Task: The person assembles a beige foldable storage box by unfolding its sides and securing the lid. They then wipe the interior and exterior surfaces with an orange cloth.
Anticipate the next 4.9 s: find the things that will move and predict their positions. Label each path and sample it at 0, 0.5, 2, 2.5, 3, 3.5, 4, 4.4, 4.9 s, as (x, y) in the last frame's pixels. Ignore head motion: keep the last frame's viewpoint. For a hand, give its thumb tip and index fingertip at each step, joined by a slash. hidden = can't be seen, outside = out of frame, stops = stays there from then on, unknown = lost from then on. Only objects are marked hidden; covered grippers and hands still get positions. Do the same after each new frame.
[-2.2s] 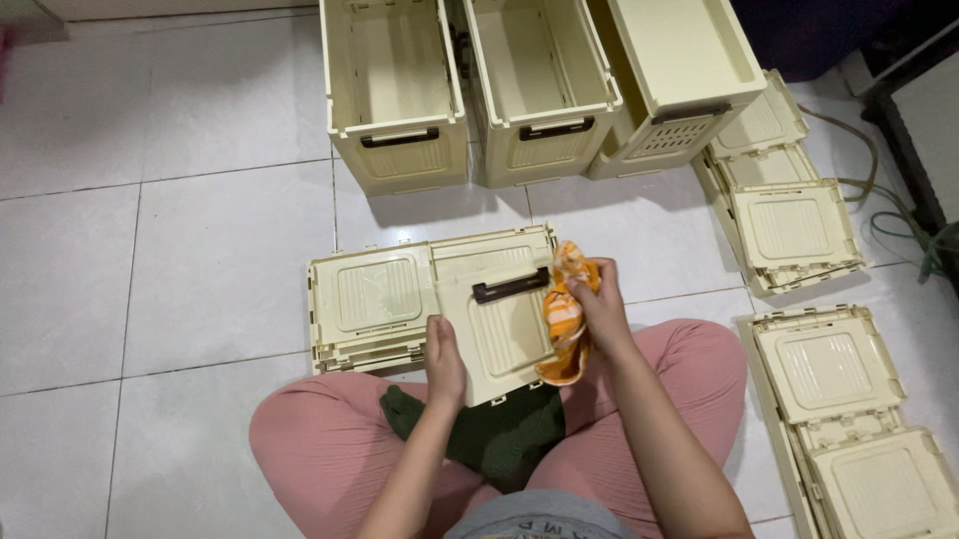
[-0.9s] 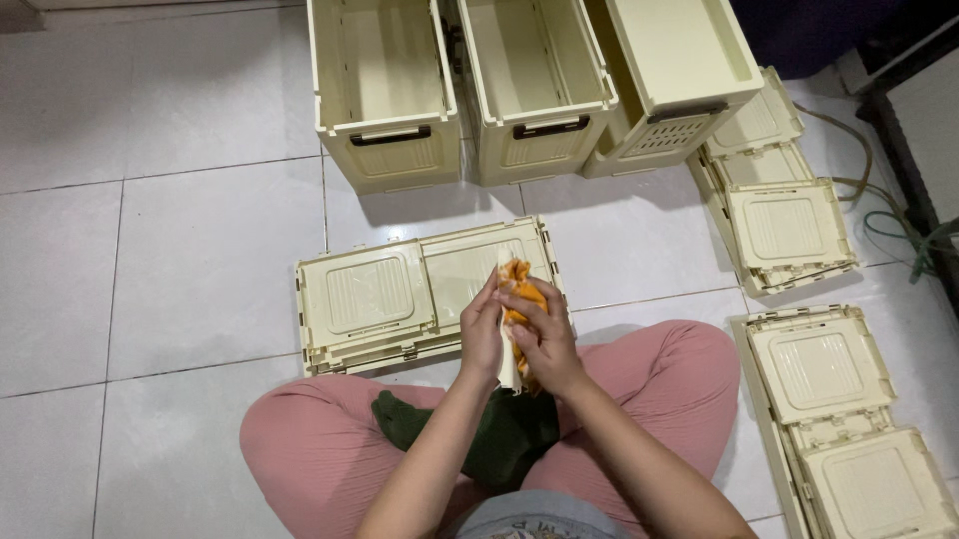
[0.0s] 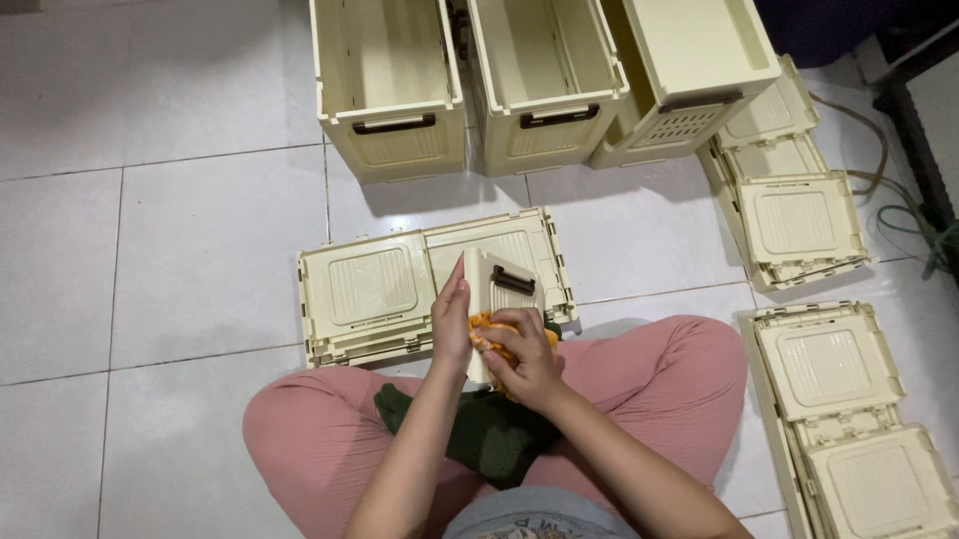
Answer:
beige box panel with dark handle: (501, 317) (503, 322) (494, 334) (488, 335) (490, 335) (480, 345) stops
orange and white cloth: (506, 341) (507, 348) (500, 317) (498, 314) (520, 316) (496, 332) (517, 331) (507, 335) (532, 336)
left hand: (462, 283)/(465, 259) (461, 291)/(459, 262) (478, 322)/(446, 262) (467, 325)/(434, 268) (464, 327)/(429, 271) (461, 329)/(421, 282) stops
right hand: (485, 351)/(478, 334) (479, 351)/(475, 339) (490, 274)/(494, 273) (485, 278)/(490, 278) (513, 279)/(518, 280) (468, 315)/(472, 307) (497, 302)/(501, 298) (486, 306)/(491, 301) (528, 294)/(535, 293)

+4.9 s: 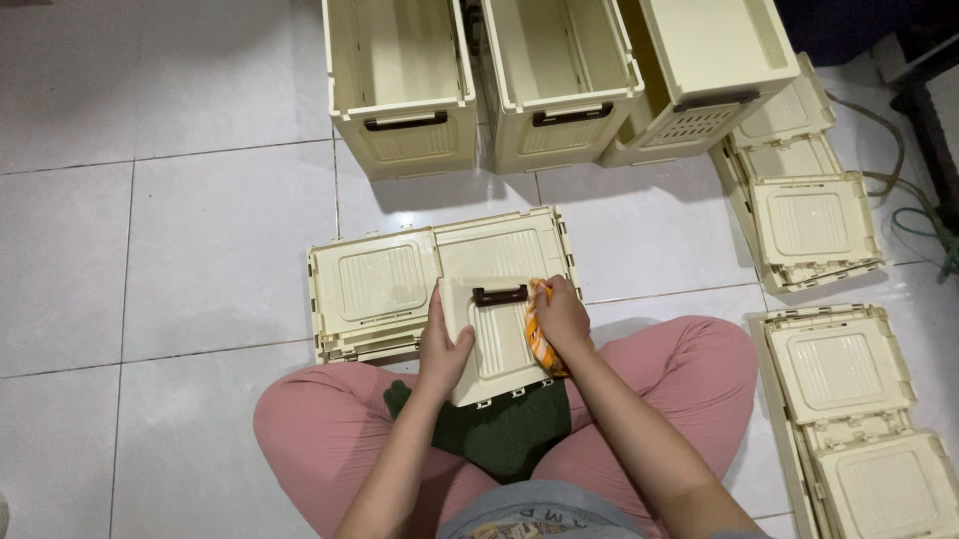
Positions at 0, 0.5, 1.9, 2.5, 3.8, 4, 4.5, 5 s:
beige box panel with dark handle: (498, 338) (496, 338) (500, 334) (500, 332) (492, 325) (491, 323) (463, 303) (451, 306)
orange and white cloth: (541, 331) (577, 327) (503, 324) (534, 316) (510, 344) (514, 373) (519, 364) (550, 348)
left hand: (469, 329)/(437, 280) (461, 332)/(432, 278) (452, 306)/(448, 290) (454, 309)/(450, 289) (448, 292)/(450, 278) (443, 290)/(443, 276) (407, 282)/(410, 268) (397, 288)/(404, 278)
right hand: (538, 289)/(544, 288) (527, 307)/(524, 280) (475, 297)/(472, 277) (534, 285)/(539, 277) (477, 330)/(475, 322) (477, 361)/(475, 355) (480, 347)/(479, 340) (506, 320)/(510, 319)

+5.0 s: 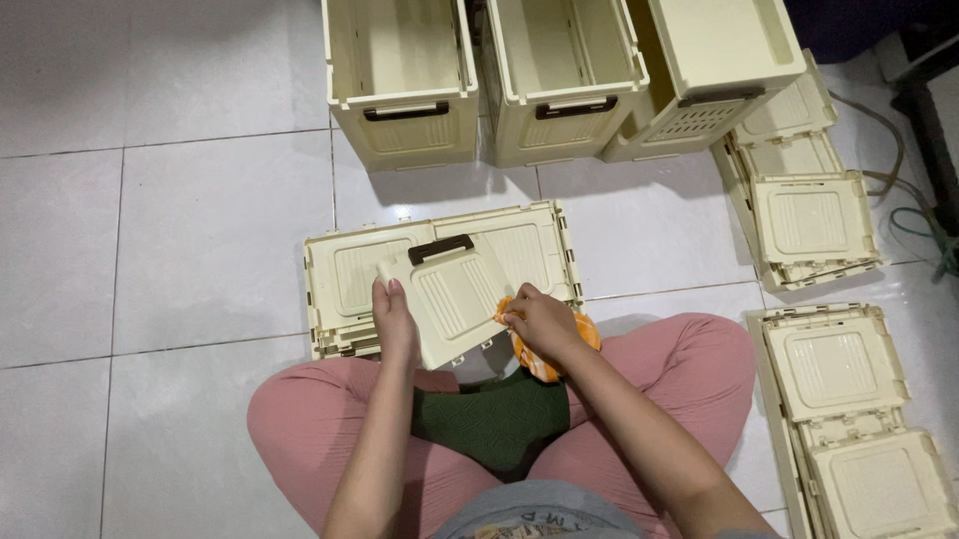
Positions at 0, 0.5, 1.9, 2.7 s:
beige box panel with dark handle: (448, 299) (475, 305) stops
orange and white cloth: (547, 344) (485, 352) (486, 313) (516, 361)
left hand: (393, 281)/(400, 270) (422, 293)/(421, 280) (437, 301)/(418, 289) (457, 308)/(417, 288)
right hand: (503, 315)/(507, 314) (456, 322)/(460, 313) (455, 298)/(450, 279) (495, 343)/(487, 321)

